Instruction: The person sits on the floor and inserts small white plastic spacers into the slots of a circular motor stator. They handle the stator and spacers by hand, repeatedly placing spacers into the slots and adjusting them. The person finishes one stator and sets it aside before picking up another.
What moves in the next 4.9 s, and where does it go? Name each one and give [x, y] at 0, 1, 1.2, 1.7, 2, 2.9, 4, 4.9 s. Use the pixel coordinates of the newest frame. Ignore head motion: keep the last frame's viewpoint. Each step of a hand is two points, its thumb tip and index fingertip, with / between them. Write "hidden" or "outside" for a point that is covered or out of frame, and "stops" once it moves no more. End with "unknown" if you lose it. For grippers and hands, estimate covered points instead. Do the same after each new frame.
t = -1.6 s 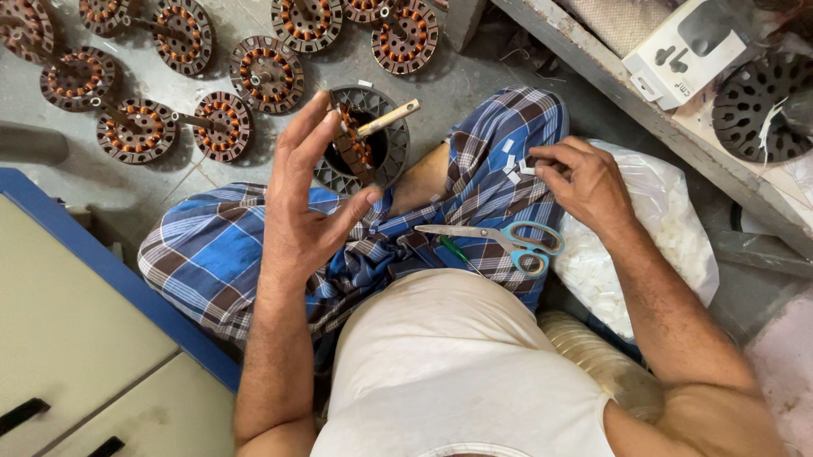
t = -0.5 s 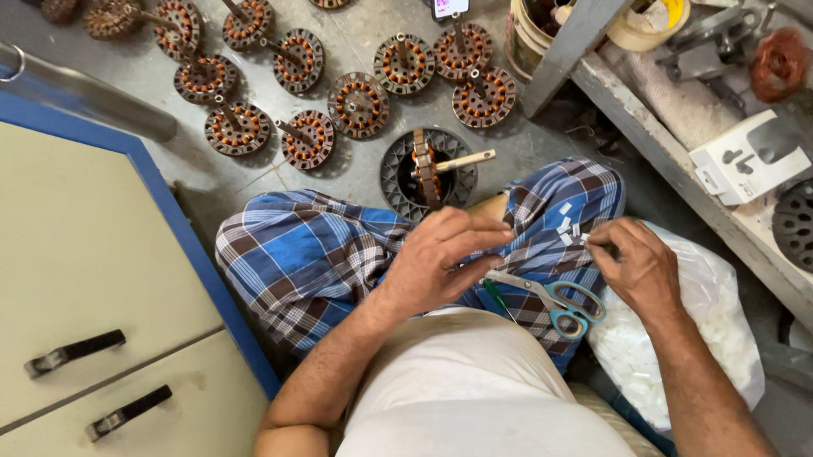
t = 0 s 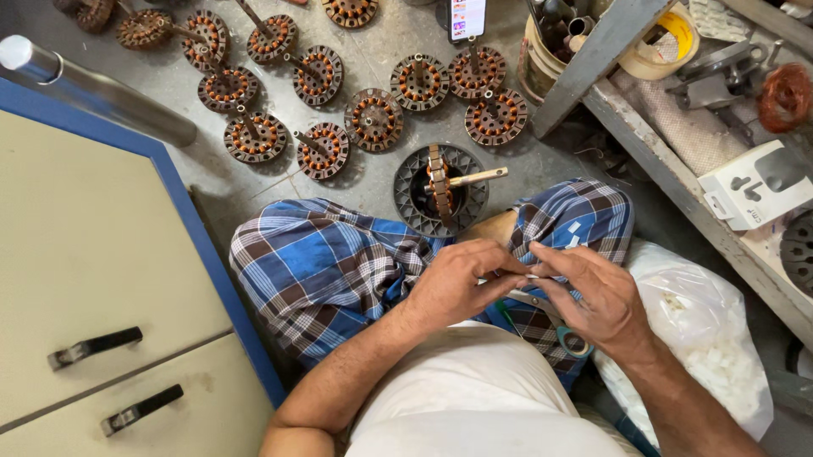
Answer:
copper-wound motor stator with shaft: [440, 185] [440, 185] [465, 196] [468, 205] [467, 204] [468, 200] [455, 195] [449, 192]
small white plastic spacer: [531, 275] [492, 236] [485, 216] [473, 204] [468, 204] hidden hidden hidden
left hand: [526, 287]/[523, 271] [469, 238]/[469, 226] [444, 200]/[449, 161] [453, 207]/[465, 170] [453, 205]/[463, 170] [458, 210]/[461, 164] [446, 206]/[446, 197] [426, 206]/[422, 169]
right hand: [536, 283]/[536, 244] [501, 244]/[501, 229] [492, 225]/[490, 210] [481, 205]/[472, 196] [478, 204]/[470, 197] [476, 199]/[472, 192] [469, 206]/[467, 196] [570, 237]/[572, 224]

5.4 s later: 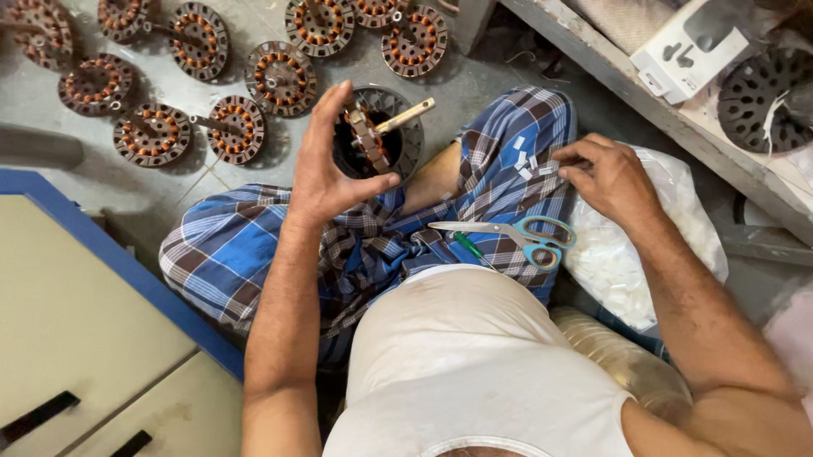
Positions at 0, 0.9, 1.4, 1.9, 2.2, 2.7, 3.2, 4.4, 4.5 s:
small white plastic spacer: [546, 170] [469, 209] [460, 212] [448, 209] [402, 151] [389, 151] [390, 152] hidden hidden
left hand: [397, 186]/[346, 86] [456, 215]/[456, 206] [455, 219]/[450, 212] [442, 221]/[436, 211] [370, 163]/[355, 102] [379, 167]/[363, 108] [380, 168]/[366, 111] [373, 161]/[365, 117] [372, 161]/[364, 117]
right hand: [563, 173]/[559, 155] [482, 214]/[481, 205] [472, 217]/[463, 205] [458, 212]/[455, 202] [416, 158]/[412, 144] [398, 158]/[397, 152] [398, 161]/[401, 155] [394, 162]/[393, 153] [395, 164]/[393, 154]

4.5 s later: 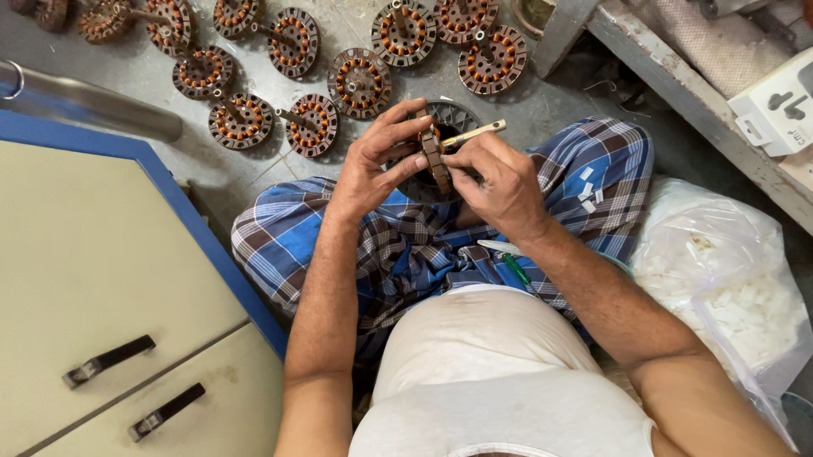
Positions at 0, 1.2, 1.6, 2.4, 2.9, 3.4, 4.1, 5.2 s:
copper-wound motor stator with shaft: [434, 156] [438, 155] [434, 147] [437, 145] [445, 140] [451, 129] [462, 115] [449, 140]
left hand: [429, 163]/[429, 121] [430, 164]/[430, 121] [426, 170]/[420, 151] [427, 161]/[423, 147] [428, 161]/[423, 146] [426, 153]/[423, 140] [421, 135]/[425, 124] [377, 122]/[384, 136]
right hand: [450, 169]/[451, 160] [456, 160]/[452, 148] [456, 159]/[452, 150] [456, 149]/[451, 144] [452, 150]/[445, 144] [448, 147]/[443, 141] [454, 130]/[452, 108] [444, 138]/[437, 109]

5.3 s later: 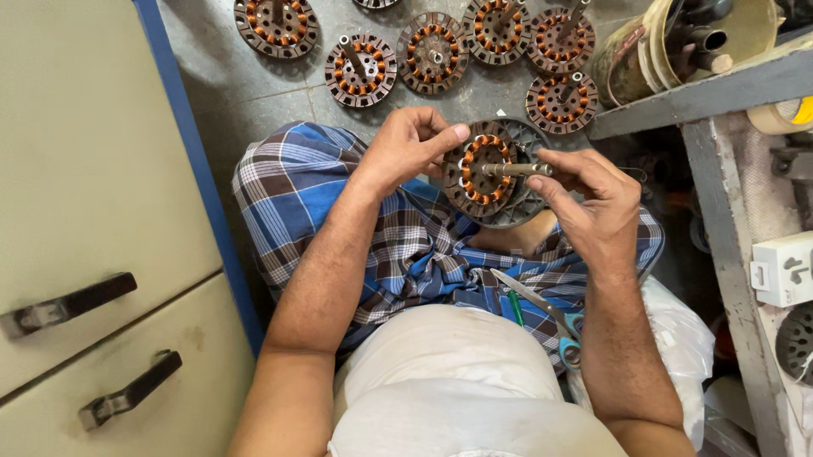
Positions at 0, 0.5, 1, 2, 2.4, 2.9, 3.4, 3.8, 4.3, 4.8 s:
copper-wound motor stator with shaft: [484, 170] [480, 174] [479, 170] outside outside outside stops
brownish copper-wound motor stator with shaft: hidden hidden outside outside outside outside outside outside [516, 143] [489, 182]
left hand: [463, 127]/[450, 142] [467, 121]/[445, 148] [483, 145]/[451, 140] [465, 71]/[448, 83] [469, 65]/[453, 71] [464, 53]/[452, 63] [460, 53]/[450, 64] [464, 41]/[453, 51] [421, 93]/[420, 90] [475, 193]/[473, 175]
right hand: [529, 179]/[540, 152] [521, 184]/[530, 157] [516, 179]/[528, 157] outside outside outside outside outside [576, 105]/[573, 96] [514, 177]/[519, 169]

